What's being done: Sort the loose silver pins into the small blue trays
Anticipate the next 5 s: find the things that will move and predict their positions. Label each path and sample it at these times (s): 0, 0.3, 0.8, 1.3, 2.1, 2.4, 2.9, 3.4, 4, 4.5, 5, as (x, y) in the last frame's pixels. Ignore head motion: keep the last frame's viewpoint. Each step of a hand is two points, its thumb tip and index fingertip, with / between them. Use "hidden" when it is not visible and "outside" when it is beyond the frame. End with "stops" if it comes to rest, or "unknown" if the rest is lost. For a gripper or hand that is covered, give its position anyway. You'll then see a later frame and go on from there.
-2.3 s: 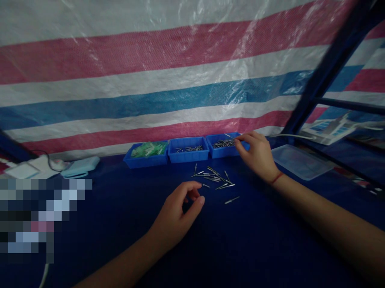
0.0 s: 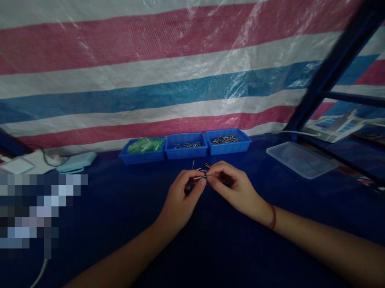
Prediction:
silver pin: (201, 184) (201, 184) (201, 184) (199, 185) (202, 182) (202, 182) (203, 180) (205, 178) (235, 131) hidden hidden
left hand: (203, 181)/(204, 177) (201, 179)/(199, 174) (194, 180)/(193, 167) (198, 185)/(199, 185) (201, 183)/(203, 181) (200, 182)/(203, 181) (199, 180)/(204, 180) (201, 181)/(204, 183) (202, 183)/(204, 174) (190, 173)/(192, 167) (192, 173)/(193, 175)
right hand: (210, 178)/(208, 178) (207, 181)/(203, 183) (235, 140)/(234, 137) (215, 171)/(209, 171) (204, 187)/(207, 196) (204, 188)/(206, 196) (206, 184)/(205, 189) (209, 181)/(208, 183) (234, 135)/(234, 137) (220, 159)/(218, 159) (210, 174)/(207, 173)

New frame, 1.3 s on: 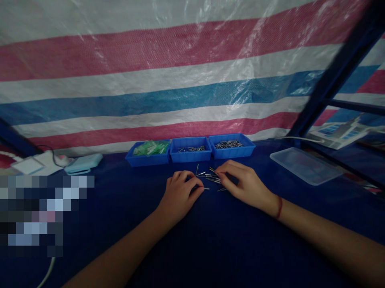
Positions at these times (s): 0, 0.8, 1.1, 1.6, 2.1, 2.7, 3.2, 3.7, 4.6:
silver pin: (205, 188) (209, 185) (209, 185) (209, 183) (212, 182) (240, 136) hidden hidden hidden
silver pin: hidden hidden hidden hidden hidden hidden hidden (203, 176) (210, 183)
left hand: (203, 188)/(204, 188) (207, 186)/(209, 184) (206, 185)/(209, 185) (205, 184)/(210, 183) (207, 184)/(210, 187) (208, 186)/(209, 177) (196, 176)/(197, 170) (197, 177)/(198, 178) (207, 185)/(209, 186)
right hand: (221, 175)/(215, 175) (211, 191)/(213, 199) (210, 191)/(212, 199) (212, 187)/(212, 192) (216, 185)/(215, 187) (239, 140)/(239, 142) (226, 163)/(223, 163) (216, 178)/(212, 176) (210, 191)/(208, 196)

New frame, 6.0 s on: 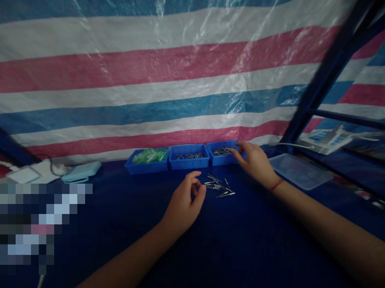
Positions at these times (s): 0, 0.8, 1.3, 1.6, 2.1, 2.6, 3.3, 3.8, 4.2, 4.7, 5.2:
silver pin: hidden (199, 187) (205, 187) (207, 188) (208, 189) (211, 186) hidden hidden hidden hidden hidden
left hand: (202, 186)/(201, 174) (195, 187)/(201, 184) (203, 191)/(205, 181) (204, 188)/(205, 187) (204, 189)/(207, 188) (204, 188)/(206, 188) (200, 189)/(203, 187) (197, 186)/(197, 188) (201, 187)/(201, 190) (205, 191)/(206, 185) (205, 189)/(206, 188)
right hand: (233, 151)/(234, 147) (217, 183)/(213, 175) (211, 195)/(207, 198) (209, 194)/(206, 199) (210, 196)/(207, 200) (216, 189)/(213, 190) (232, 155)/(233, 150) (208, 191)/(205, 185) (208, 192)/(204, 190) (207, 195)/(203, 196) (208, 195)/(205, 197)

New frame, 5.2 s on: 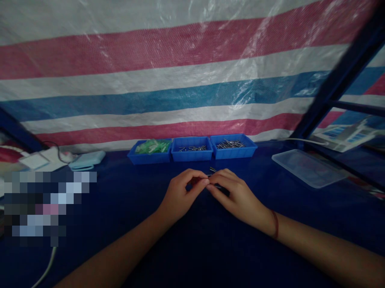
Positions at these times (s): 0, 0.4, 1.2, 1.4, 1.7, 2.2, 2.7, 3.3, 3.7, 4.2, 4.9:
silver pin: hidden hidden hidden hidden (213, 186) (212, 187) (210, 182) (209, 181) (213, 177) (215, 160) hidden
left hand: (206, 181)/(208, 180) (203, 179)/(206, 178) (209, 186)/(212, 176) (207, 187)/(212, 183) (209, 189)/(213, 185) (206, 185)/(206, 188) (207, 181)/(208, 179) (206, 181)/(209, 179) (204, 181)/(208, 179) (204, 179)/(204, 165) (206, 184)/(207, 186)
right hand: (209, 187)/(206, 189) (216, 179)/(208, 176) (242, 143)/(243, 140) (242, 147)/(241, 140) (228, 161)/(224, 154) (214, 189)/(212, 186) (210, 185)/(207, 186) (211, 185)/(208, 186) (217, 179)/(216, 178) (225, 165)/(224, 166) (225, 164)/(223, 164)

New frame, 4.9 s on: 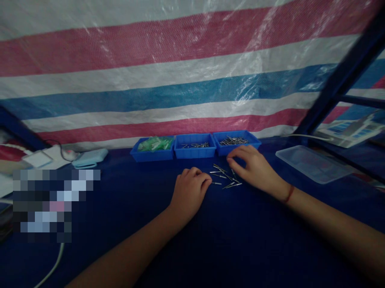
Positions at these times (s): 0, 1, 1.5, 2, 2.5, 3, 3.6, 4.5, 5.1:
silver pin: (216, 183) (213, 176) (214, 176) (218, 173) (235, 138) hidden hidden hidden hidden
silver pin: hidden hidden hidden hidden (214, 172) (209, 180) (216, 179) (211, 176) hidden
left hand: (210, 181)/(211, 183) (210, 177)/(212, 177) (209, 176)/(211, 175) (209, 176)/(211, 175) (206, 174)/(206, 169) (207, 182)/(206, 185) (213, 179)/(217, 183) (210, 179)/(210, 178) (220, 192)/(227, 189)
right hand: (229, 160)/(227, 160) (216, 183)/(212, 186) (217, 180)/(213, 184) (221, 176)/(217, 175) (239, 145)/(238, 146) (232, 159)/(229, 155) (220, 180)/(215, 180) (219, 182)/(215, 182) (242, 143)/(244, 134)

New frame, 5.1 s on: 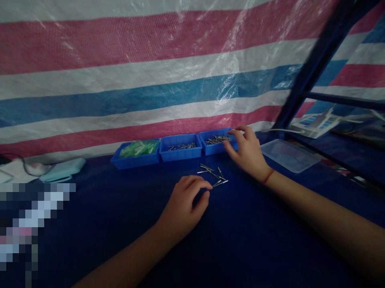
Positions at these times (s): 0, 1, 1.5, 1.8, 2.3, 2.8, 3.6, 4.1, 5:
silver pin: (217, 183) (204, 187) (197, 187) (202, 181) (200, 180) (204, 177) hidden hidden hidden
silver pin: (222, 182) hidden hidden hidden hidden hidden (219, 183) (207, 185) (201, 181)
left hand: (206, 193)/(213, 189) (197, 188)/(203, 191) (196, 188)/(198, 178) (197, 182)/(200, 179) (195, 181)/(198, 180) (197, 181)/(200, 179) (211, 195)/(220, 187) (203, 191)/(211, 190) (197, 182)/(200, 182)
right hand: (225, 142)/(227, 133) (206, 189)/(206, 190) (204, 188)/(201, 188) (202, 182)/(199, 184) (200, 187)/(197, 190) (206, 180)/(205, 180) (227, 143)/(225, 140) (211, 184)/(208, 185) (201, 186)/(198, 193)

